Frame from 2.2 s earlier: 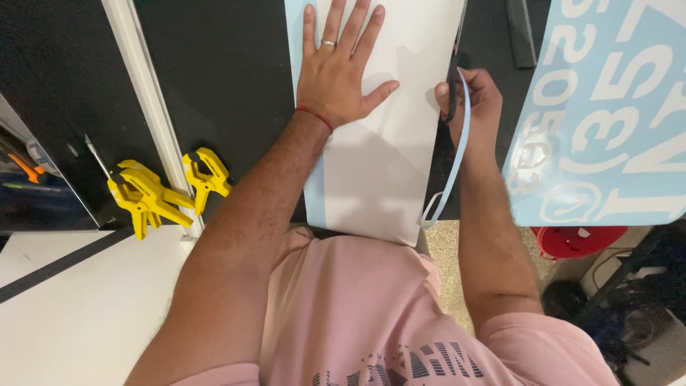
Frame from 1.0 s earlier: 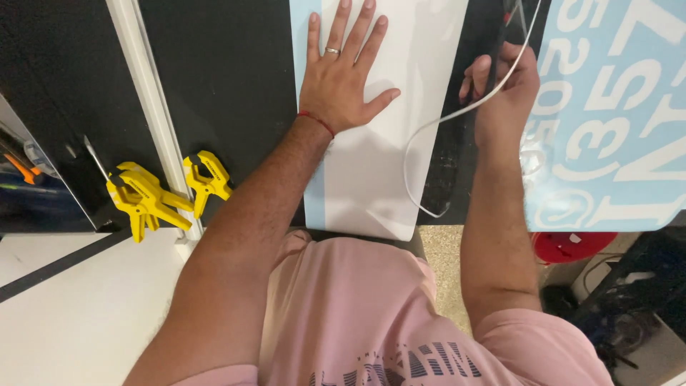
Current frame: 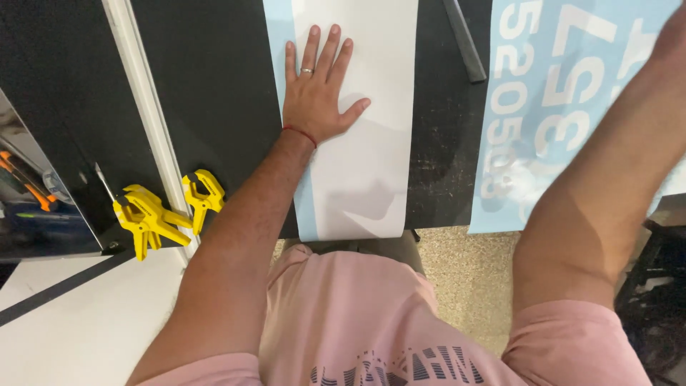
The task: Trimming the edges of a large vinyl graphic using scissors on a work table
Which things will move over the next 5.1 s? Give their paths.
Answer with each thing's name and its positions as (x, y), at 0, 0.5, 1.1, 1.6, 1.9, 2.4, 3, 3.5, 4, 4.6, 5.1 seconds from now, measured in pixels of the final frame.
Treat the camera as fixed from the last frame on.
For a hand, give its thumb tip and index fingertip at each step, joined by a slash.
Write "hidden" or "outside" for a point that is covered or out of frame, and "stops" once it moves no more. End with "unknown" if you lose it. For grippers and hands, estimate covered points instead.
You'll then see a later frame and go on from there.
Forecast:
black-handled scissors: hidden hidden outside (665, 336) (612, 312) (511, 268) (455, 245) (452, 247) (467, 255) outside (607, 312)
curved white vinyl graphic on blue backing: (354, 113) (354, 117) (319, 65) (350, 85) (350, 95) (333, 96) (343, 123) (336, 120) (367, 113) (522, 234) (549, 88)
long thin vinyl strip: hidden hidden (657, 346) (637, 325) (624, 262) hidden hidden hidden hidden hidden hidden
left hand: (369, 96)/(350, 38) (368, 99)/(350, 40) (336, 87)/(317, 49) (352, 128)/(335, 98) (347, 153)/(333, 125) (365, 202)/(331, 151) (342, 146)/(311, 99) (378, 208)/(356, 163) (385, 224)/(368, 205) (423, 217)/(427, 187) (373, 205)/(367, 180)

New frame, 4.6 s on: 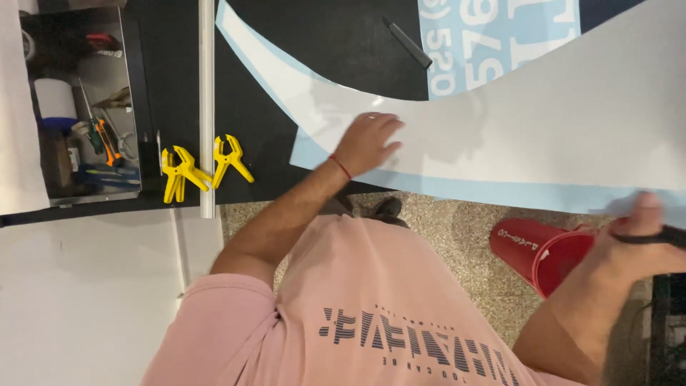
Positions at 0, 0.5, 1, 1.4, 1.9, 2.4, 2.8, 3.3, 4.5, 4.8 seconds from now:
black-handled scissors: (659, 236) (555, 202) (474, 176) (421, 159) (412, 214) (405, 217) (369, 216) (358, 201) (358, 199) (345, 199)
curved white vinyl graphic on blue backing: (472, 145) (478, 67) (388, 67) (372, 70) (368, 106) (370, 92) (348, 76) (344, 76) (342, 86) (341, 86)
left hand: (398, 147)/(400, 125) (367, 180)/(361, 156) (373, 178)/(372, 155) (374, 153)/(367, 128) (366, 136)/(361, 114) (348, 203)/(344, 204) (316, 207)/(313, 205) stops

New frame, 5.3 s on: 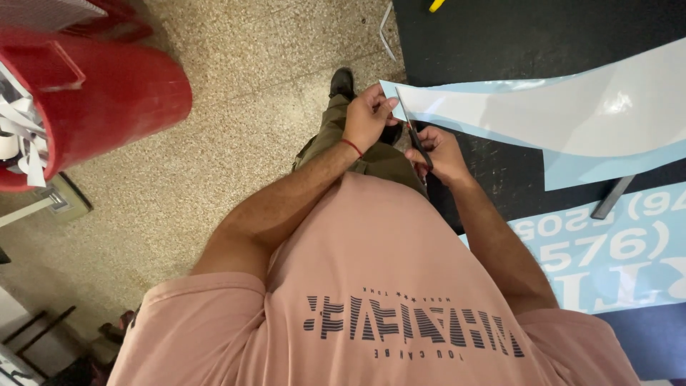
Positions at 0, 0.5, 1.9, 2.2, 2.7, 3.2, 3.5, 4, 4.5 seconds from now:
black-handled scissors: (414, 134) (410, 125) (460, 160) (365, 182) (371, 167) stops
curved white vinyl graphic on blue backing: (579, 115) (584, 114) (516, 123) (488, 135) (463, 154) (451, 157) stops
small light blue vinyl offcut: hidden (394, 105) (457, 6) stops
left hand: (394, 98)/(393, 89) (394, 102)/(392, 93) (402, 110)/(398, 107) (396, 136)/(394, 134) (397, 149)/(395, 145) (394, 154)/(393, 151) stops
right hand: (403, 151)/(414, 146) (398, 144)/(410, 139) (431, 153)/(468, 157) (356, 175)/(370, 172) (361, 163)/(355, 161) (361, 156)/(366, 152) (358, 155)/(367, 152) (355, 155)/(365, 153) (361, 157)/(367, 155)

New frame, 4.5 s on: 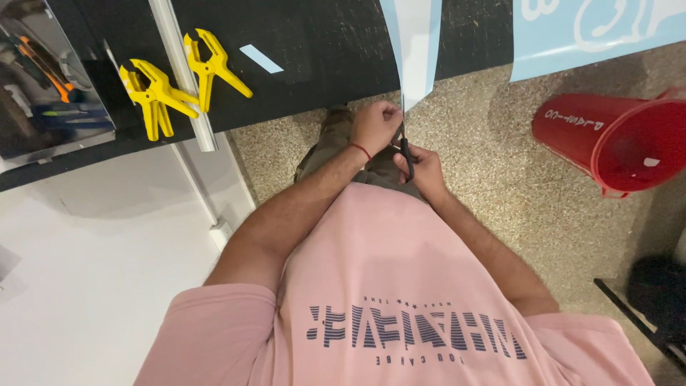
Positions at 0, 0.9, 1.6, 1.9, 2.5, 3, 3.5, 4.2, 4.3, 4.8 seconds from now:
black-handled scissors: (405, 143) (406, 133) (411, 121) (410, 120) (409, 114) (424, 139) (407, 100) (408, 86) (406, 86) (407, 78)
curved white vinyl graphic on blue backing: (415, 41) (415, 44) (419, 46) (417, 45) (417, 43) (414, 32) (411, 14) (412, 6) stops
tapered light blue vinyl strip: hidden hidden hidden hidden hidden (396, 104) (402, 113) (404, 112) (403, 113) (410, 114)
left hand: (404, 112)/(401, 111) (404, 114)/(402, 115) (402, 122)/(402, 124) (401, 124)/(401, 124) (403, 126)/(403, 128) (392, 123)/(391, 123) (397, 133)/(398, 129) (404, 140)/(403, 138) (404, 141)/(403, 139) (408, 147)/(407, 145)
right hand: (393, 153)/(397, 141) (395, 144)/(396, 137) (400, 134)/(401, 133) (400, 133)/(401, 134) (399, 126)/(405, 142) (416, 141)/(409, 155) (399, 105)/(398, 124) (393, 91)/(406, 119) (392, 93)/(406, 118) (393, 87)/(407, 109)

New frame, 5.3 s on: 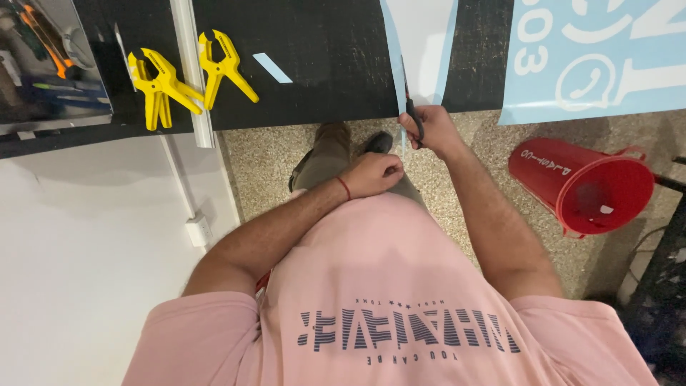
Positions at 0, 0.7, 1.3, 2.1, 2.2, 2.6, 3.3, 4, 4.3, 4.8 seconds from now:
black-handled scissors: (411, 104) (416, 98) (416, 93) (412, 87) (411, 81) (412, 81) (409, 76) stops
curved white vinyl graphic on blue backing: (421, 43) (421, 43) (423, 19) outside outside outside outside outside stops
left hand: (401, 177)/(400, 174) (392, 183)/(382, 180) unknown
right hand: (397, 113)/(408, 131) (403, 110)/(414, 122) (406, 109)/(426, 112) (404, 104)/(425, 103) (402, 98)/(423, 97) (403, 99)/(426, 96) (401, 96)/(423, 92) stops

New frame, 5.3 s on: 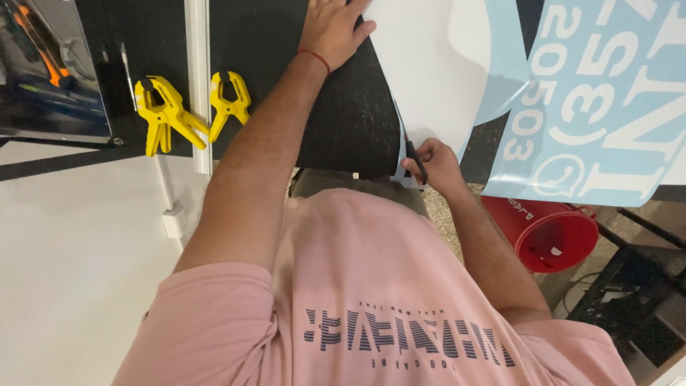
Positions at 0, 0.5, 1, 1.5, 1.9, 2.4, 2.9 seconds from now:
black-handled scissors: (409, 145) (410, 143) (408, 137) (407, 137) (405, 130) (408, 132) (426, 136)
tapered light blue vinyl strip: (402, 154) (402, 154) (402, 154) (402, 154) (402, 154) (402, 154) (340, 152)
left hand: (371, 22)/outside (371, 24)/outside (371, 25)/outside (371, 25)/outside (372, 26)/outside (389, 160)/(399, 135) (330, 132)/(334, 126)
right hand: (401, 161)/(420, 161) (399, 159)/(420, 159) (396, 152)/(417, 152) (397, 153)/(418, 151) (395, 146)/(417, 145) (398, 147)/(415, 140) (415, 157)/(432, 146)

